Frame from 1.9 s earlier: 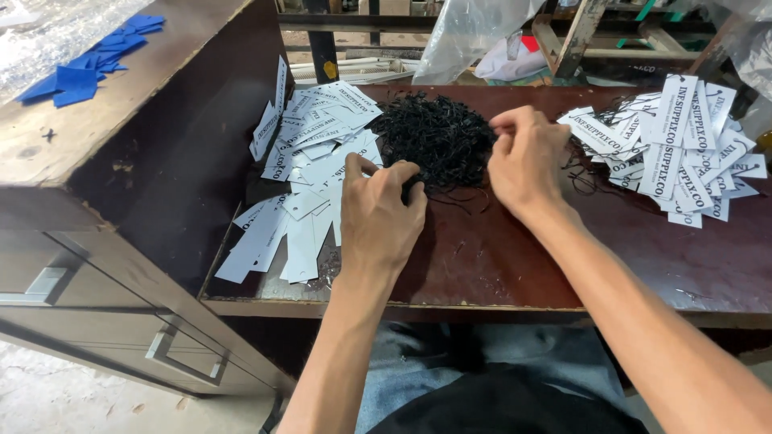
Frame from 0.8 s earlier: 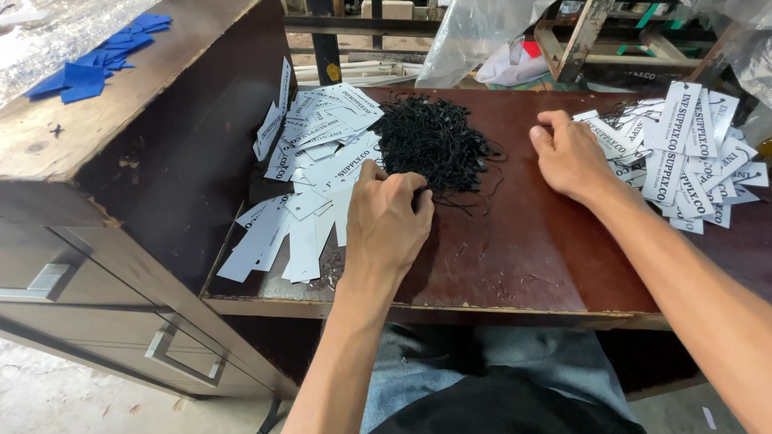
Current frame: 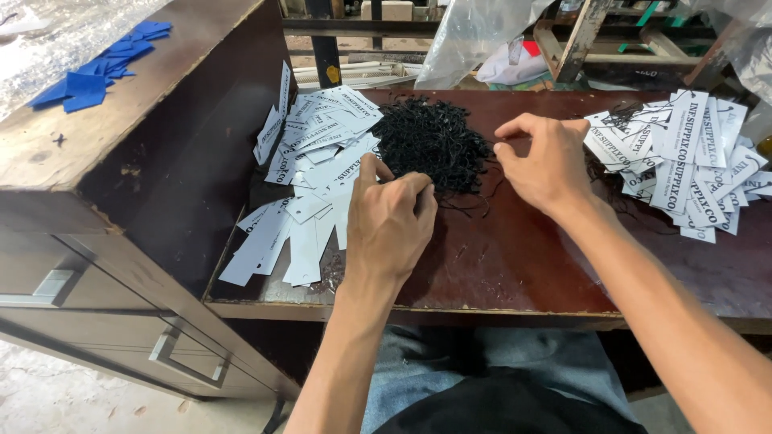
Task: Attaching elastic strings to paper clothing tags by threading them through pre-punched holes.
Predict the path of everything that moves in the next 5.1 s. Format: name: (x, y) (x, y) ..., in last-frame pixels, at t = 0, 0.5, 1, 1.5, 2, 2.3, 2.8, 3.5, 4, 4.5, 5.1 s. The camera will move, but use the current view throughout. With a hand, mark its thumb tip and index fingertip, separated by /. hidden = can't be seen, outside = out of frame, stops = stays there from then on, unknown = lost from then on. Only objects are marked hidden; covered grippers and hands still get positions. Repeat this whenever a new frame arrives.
white paper clothing tag: (341, 221) (341, 221) (341, 221) (341, 221) (341, 221) (341, 221) (341, 221) (341, 221) (341, 221) (341, 221) (353, 203)
black elastic string: hidden hidden hidden hidden (449, 183) (459, 179) (465, 184) (471, 180) (486, 182) (485, 166) (472, 154)
left hand: (428, 195)/(429, 194) (424, 189)/(413, 222) (422, 194)/(428, 195) (419, 186)/(426, 192) (428, 181)/(438, 186) (450, 184)/(461, 184) (462, 176)/(471, 186) (465, 172)/(462, 168) (496, 230)/(503, 219) (476, 245)/(491, 239) (365, 214)/(345, 197)
right hand: (503, 150)/(499, 143) (582, 130)/(556, 120) (548, 132)/(535, 111) (466, 168)/(466, 158) (460, 170)/(461, 156) (453, 175)/(463, 143) (456, 185)/(486, 137) (468, 157)/(463, 174) (466, 132)/(459, 148) (475, 94)/(472, 106) (469, 120)/(465, 130)

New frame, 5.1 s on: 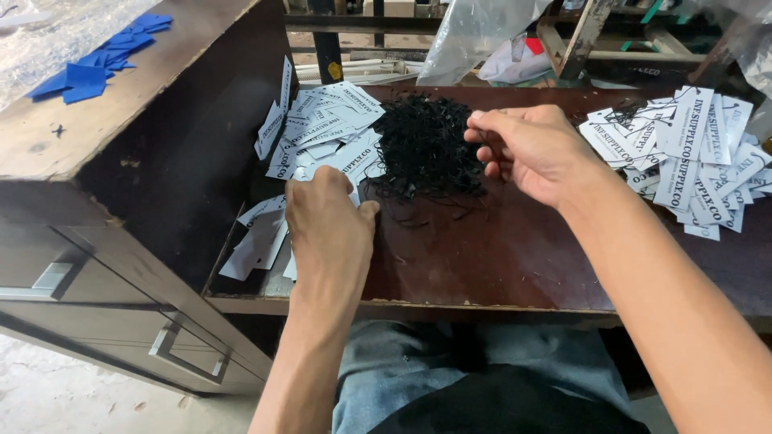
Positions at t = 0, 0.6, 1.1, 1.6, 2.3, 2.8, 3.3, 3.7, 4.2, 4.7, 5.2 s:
white paper clothing tag: (355, 199) (343, 173) (387, 190) (414, 197) (412, 197) (428, 211) (447, 208) (443, 192) (420, 150) (393, 138) (370, 131)
black elastic string: (475, 151) (460, 182) (441, 189) (445, 186) (442, 179) (437, 166) (430, 159) (432, 152) (425, 135) (419, 132) (413, 132)
left hand: (367, 210)/(347, 193) (327, 184)/(331, 181) (376, 185)/(379, 151) (423, 174)/(422, 154) (419, 174)/(418, 160) (432, 187)/(427, 167) (424, 165)/(427, 165) (414, 159)/(421, 158) (381, 150)/(386, 149) (361, 136)/(358, 139) (338, 134)/(333, 136)
right hand: (472, 115)/(468, 126) (457, 156)/(452, 161) (439, 174)/(437, 173) (435, 175)/(427, 170) (443, 173)/(420, 173) (436, 157)/(429, 168) (432, 154)/(428, 148) (448, 136)/(445, 139) (466, 127)/(463, 133) (487, 125)/(484, 131) (500, 134)/(496, 137)

